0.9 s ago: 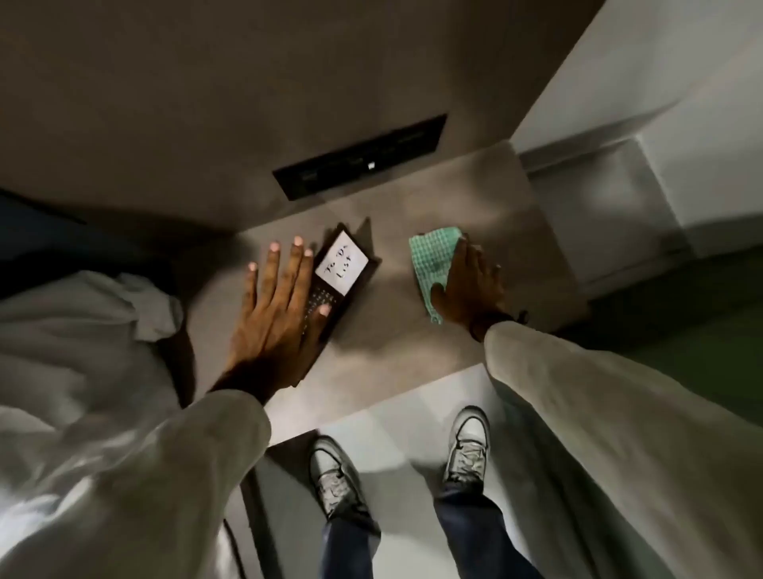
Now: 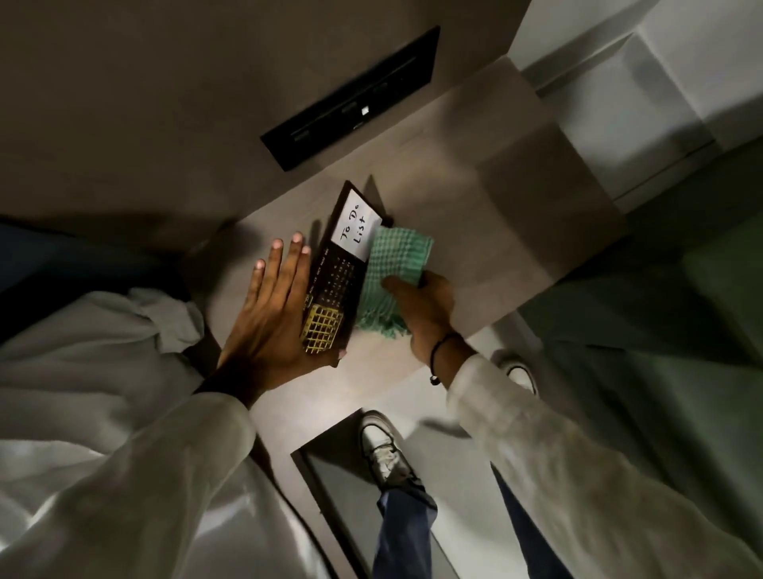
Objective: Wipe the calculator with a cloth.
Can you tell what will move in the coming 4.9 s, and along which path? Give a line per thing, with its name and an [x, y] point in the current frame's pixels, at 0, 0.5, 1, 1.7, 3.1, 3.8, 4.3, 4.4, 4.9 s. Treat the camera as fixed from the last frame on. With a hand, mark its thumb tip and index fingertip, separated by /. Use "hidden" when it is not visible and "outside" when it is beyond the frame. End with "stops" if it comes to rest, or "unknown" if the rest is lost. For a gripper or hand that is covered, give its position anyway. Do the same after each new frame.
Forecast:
green checked cloth: [392, 279] [359, 279] [349, 277] [365, 276] [360, 273] [355, 282] [343, 271] [352, 274] [351, 266]
calculator-like brown desk calendar with to-do list panel: [340, 273] [335, 269] [335, 266] [335, 265] [335, 260] [332, 257] stops
left hand: [349, 350]/[301, 248] [347, 351]/[305, 248] [345, 361]/[304, 249] [349, 349]/[306, 241] [354, 339]/[308, 238] [350, 344]/[306, 236] [348, 339]/[302, 234] [349, 340]/[305, 234] [350, 332]/[304, 234]
right hand: [384, 285]/[388, 281] [348, 287]/[348, 280] [338, 286]/[344, 280] [355, 279]/[356, 278] [359, 274]/[356, 277] [347, 286]/[348, 283] [334, 274]/[338, 267] [343, 279]/[343, 277] [346, 268]/[343, 271]

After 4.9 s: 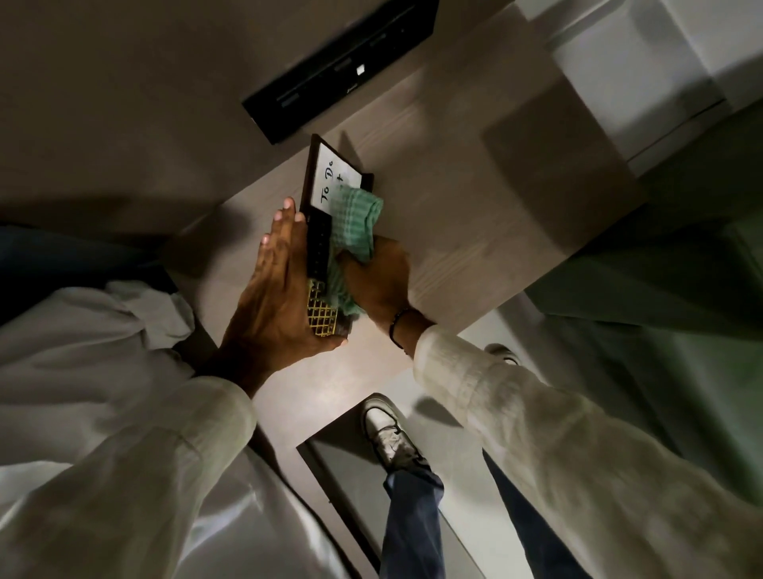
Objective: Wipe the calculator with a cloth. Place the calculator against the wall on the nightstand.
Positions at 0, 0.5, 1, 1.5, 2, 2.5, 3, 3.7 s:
green checked cloth: [351, 248] [353, 244] [352, 258] [447, 212] [463, 219] stops
calculator-like brown desk calendar with to-do list panel: [327, 236] [326, 236] [326, 237] [337, 239] [333, 231] [321, 241] [287, 215] [289, 212]
left hand: [355, 321]/[298, 215] [356, 313]/[297, 216] [349, 324]/[292, 216] [352, 328]/[296, 212] [340, 271]/[260, 221] [220, 283]/[262, 296] [168, 238]/[215, 233] [175, 223]/[222, 222]
right hand: [347, 251]/[343, 254] [350, 247]/[346, 246] [350, 258]/[343, 259] [450, 226]/[439, 201] [408, 142]/[419, 168] [334, 130]/[354, 181] [342, 117]/[347, 169] [344, 111]/[348, 155]

